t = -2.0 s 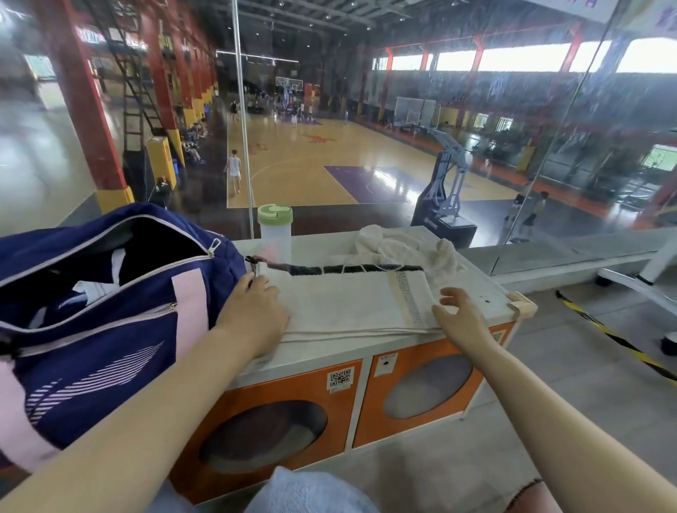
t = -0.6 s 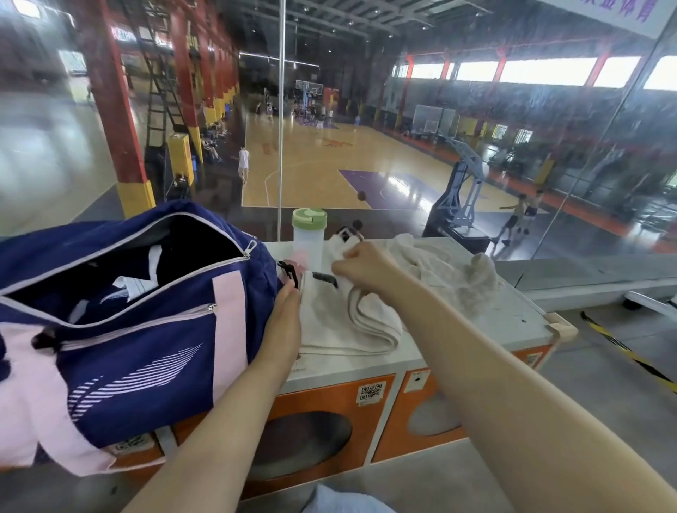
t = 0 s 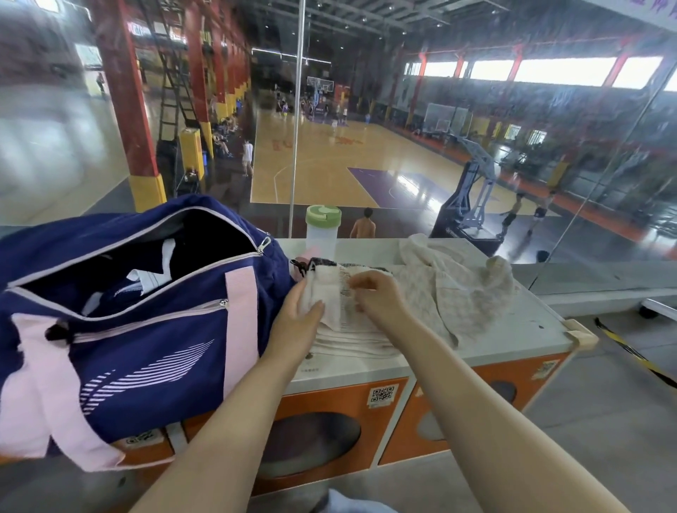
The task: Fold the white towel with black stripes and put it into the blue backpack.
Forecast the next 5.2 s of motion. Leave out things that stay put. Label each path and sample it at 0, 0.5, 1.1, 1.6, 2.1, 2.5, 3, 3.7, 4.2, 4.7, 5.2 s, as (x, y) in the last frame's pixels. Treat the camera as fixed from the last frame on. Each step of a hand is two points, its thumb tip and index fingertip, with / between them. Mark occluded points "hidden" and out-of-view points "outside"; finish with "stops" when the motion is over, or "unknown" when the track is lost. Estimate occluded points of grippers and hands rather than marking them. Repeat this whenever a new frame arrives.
white towel with black stripes: (347, 313) (355, 309) (356, 298) (254, 267) (111, 308) (119, 319) (125, 302) (91, 281) (69, 260) (111, 253) (71, 240)
blue bag with pink straps: (143, 319) (143, 319) (143, 319) (143, 319) (143, 319) (143, 319) (189, 362) (189, 325) (182, 324) (171, 320) (164, 318)
left hand: (320, 302)/(308, 277) (327, 322)/(320, 293) (334, 287)/(308, 281) (209, 221)/(213, 233) (68, 264)/(76, 256) (83, 278)/(89, 264) (46, 260)/(53, 285) (54, 277)/(46, 213) (41, 271)/(39, 198) (38, 260)/(45, 191) (45, 257)/(54, 201)
right hand: (358, 294)/(345, 285) (378, 293)/(384, 303) (377, 274)/(373, 267) (296, 222)/(287, 227) (153, 250)/(136, 213) (127, 264)/(107, 254) (148, 248)/(140, 245) (89, 239)/(97, 238) (87, 242)/(101, 216) (57, 269)/(67, 243) (65, 261)/(77, 240)

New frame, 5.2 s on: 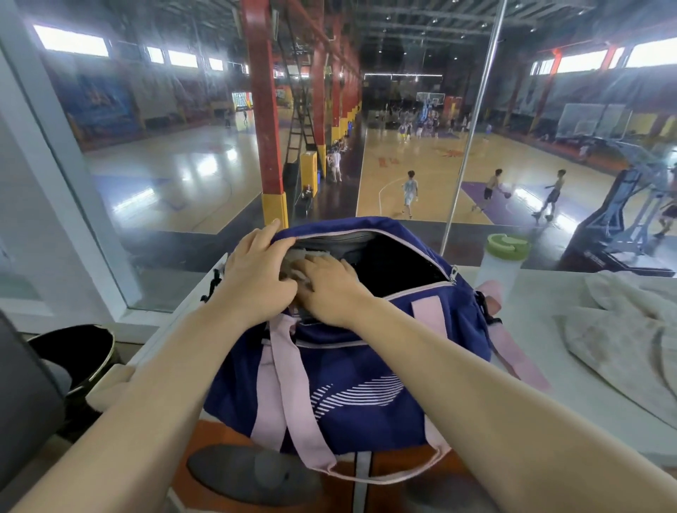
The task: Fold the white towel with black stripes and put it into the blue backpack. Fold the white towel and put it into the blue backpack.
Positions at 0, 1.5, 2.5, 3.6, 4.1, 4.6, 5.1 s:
white towel with black stripes: (300, 264) (307, 286) stops
white houndstooth towel: (626, 333) (617, 361) (544, 316) (556, 326) (559, 344) (558, 377) (563, 344)
left hand: (286, 279)/(292, 231) (573, 365)/(560, 368) (546, 308)/(537, 298) (624, 436)/(630, 436) (588, 337)/(595, 346) (610, 365)/(619, 379) (550, 316)/(557, 313)
right hand: (292, 281)/(294, 263) (597, 403)/(599, 384) outside (615, 358)/(610, 359) outside outside/(649, 359) outside

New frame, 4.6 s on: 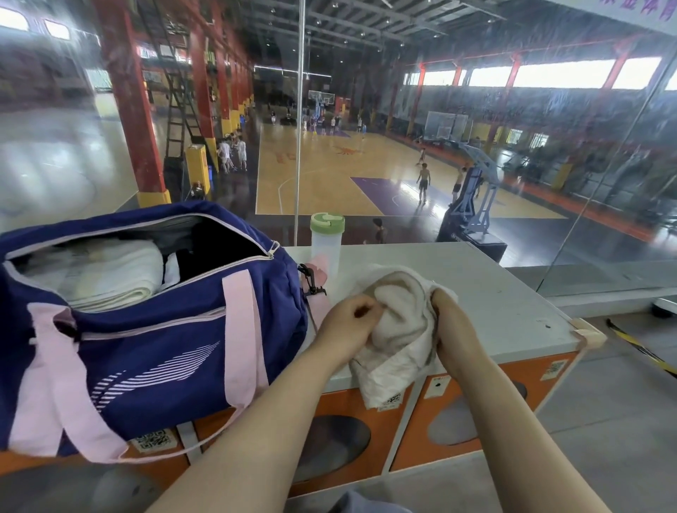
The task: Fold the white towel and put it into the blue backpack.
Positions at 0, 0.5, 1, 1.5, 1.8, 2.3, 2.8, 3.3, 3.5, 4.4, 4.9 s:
white houndstooth towel: (396, 330) (395, 302) (399, 368) (391, 360) (389, 370) (388, 376) (390, 378) (427, 340) (444, 320) (438, 295) (436, 318)
left hand: (381, 305)/(386, 314) (338, 273)/(346, 270) (345, 289)/(347, 272) (359, 268)/(363, 264) (369, 274)/(388, 271) (371, 279)/(387, 247) (374, 288)/(391, 253) (407, 328)/(397, 322) (396, 305)/(400, 306) (332, 194)/(344, 207) (274, 193)/(296, 188)
right hand: (427, 293)/(411, 297) (429, 228)/(416, 230) (377, 313)/(374, 328) (400, 244)/(422, 276) (378, 253)/(384, 270) (396, 240)/(410, 281) (389, 236)/(403, 283) (472, 203)/(463, 218) (518, 187)/(507, 196) (594, 123)/(585, 117) (600, 141)/(585, 171)

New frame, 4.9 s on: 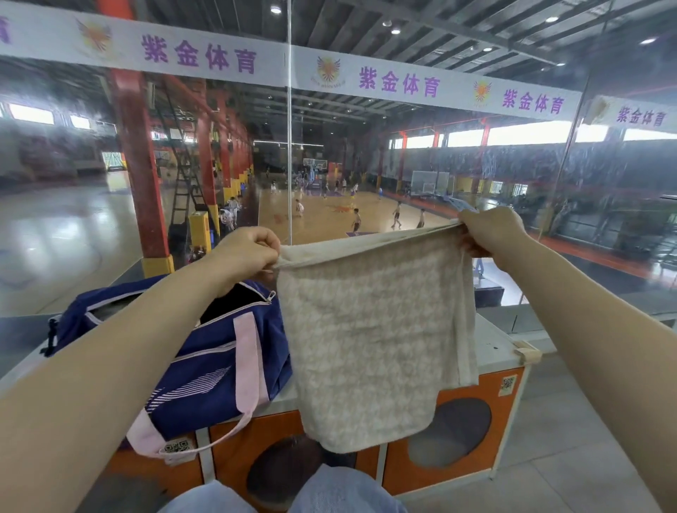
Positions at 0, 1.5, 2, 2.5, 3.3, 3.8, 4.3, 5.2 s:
white houndstooth towel: (376, 333) (369, 337) (357, 337) (364, 345) (389, 310) (386, 248) (397, 350) (394, 353)
right hand: (464, 217)/(458, 235) (482, 226)/(476, 226) (467, 226)/(461, 229) (465, 235)/(460, 239) (471, 227)/(469, 229) (475, 199)/(472, 206) (484, 328)/(484, 335) (450, 317)/(448, 322)

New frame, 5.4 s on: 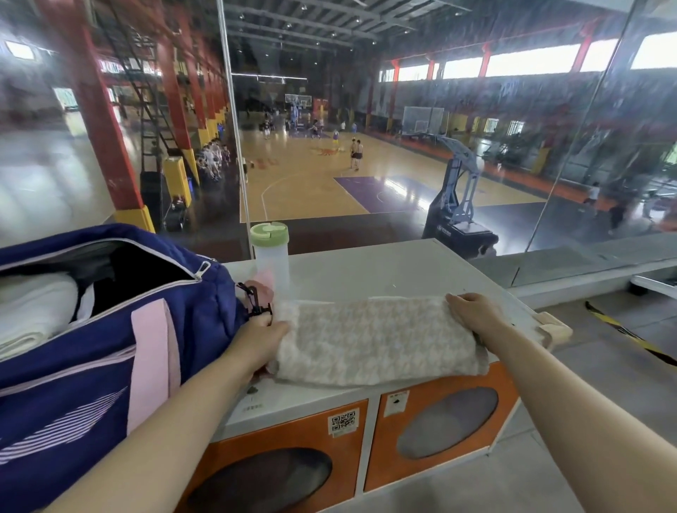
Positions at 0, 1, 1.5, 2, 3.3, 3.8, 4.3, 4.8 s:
white houndstooth towel: (378, 340) (364, 337) (368, 341) (370, 331) (304, 340) (306, 342) (306, 316) (314, 332)
left hand: (288, 323)/(291, 326) (270, 325)/(272, 349) (294, 363)/(291, 353) (352, 345)/(353, 314) (277, 323)/(265, 302) (267, 338)/(292, 321) (290, 319)/(295, 315) (295, 345)/(271, 303)
right hand: (449, 293)/(444, 309) (458, 312)/(466, 316) (455, 329)/(468, 301) (454, 292)/(456, 264) (316, 312)/(305, 292) (330, 306)/(327, 312) (298, 331)/(289, 320) (318, 308)/(352, 316)

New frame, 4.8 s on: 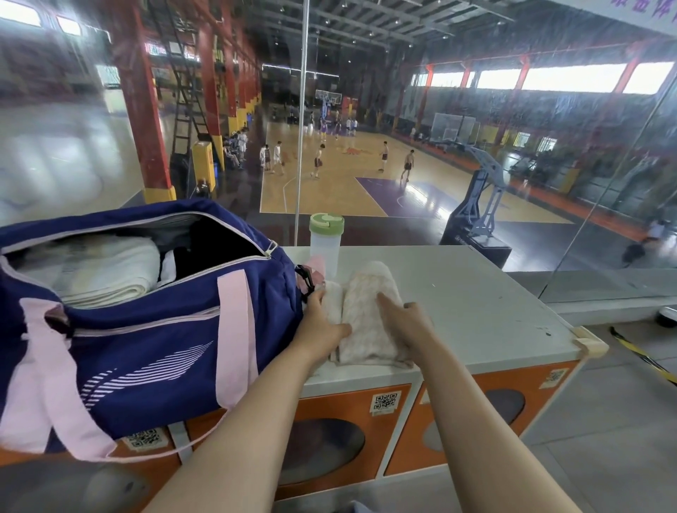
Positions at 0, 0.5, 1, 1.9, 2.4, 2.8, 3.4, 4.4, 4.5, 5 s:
white houndstooth towel: (366, 317) (366, 300) (228, 264) (180, 276) (187, 245) (196, 247) (218, 244) (206, 240) stops
blue bag with pink straps: (146, 320) (146, 320) (146, 320) (190, 336) (187, 328) (179, 329) (172, 324) (162, 315) stops
left hand: (350, 326)/(328, 287) (357, 292)/(337, 277) (210, 259)/(187, 226) (158, 255)/(164, 246) (157, 229)/(166, 231) (159, 232)/(158, 221) (184, 244)/(176, 213) (241, 262)/(239, 228) (240, 264)/(250, 237) (242, 257)/(244, 235)
right hand: (374, 296)/(398, 308) (376, 290)/(384, 276) (239, 248)/(268, 231) (231, 205)/(223, 183) (245, 191)/(234, 182) (236, 227)/(237, 227) (254, 251)/(266, 255) (265, 223)/(273, 235) (269, 219)/(276, 230) (287, 228)/(289, 241)

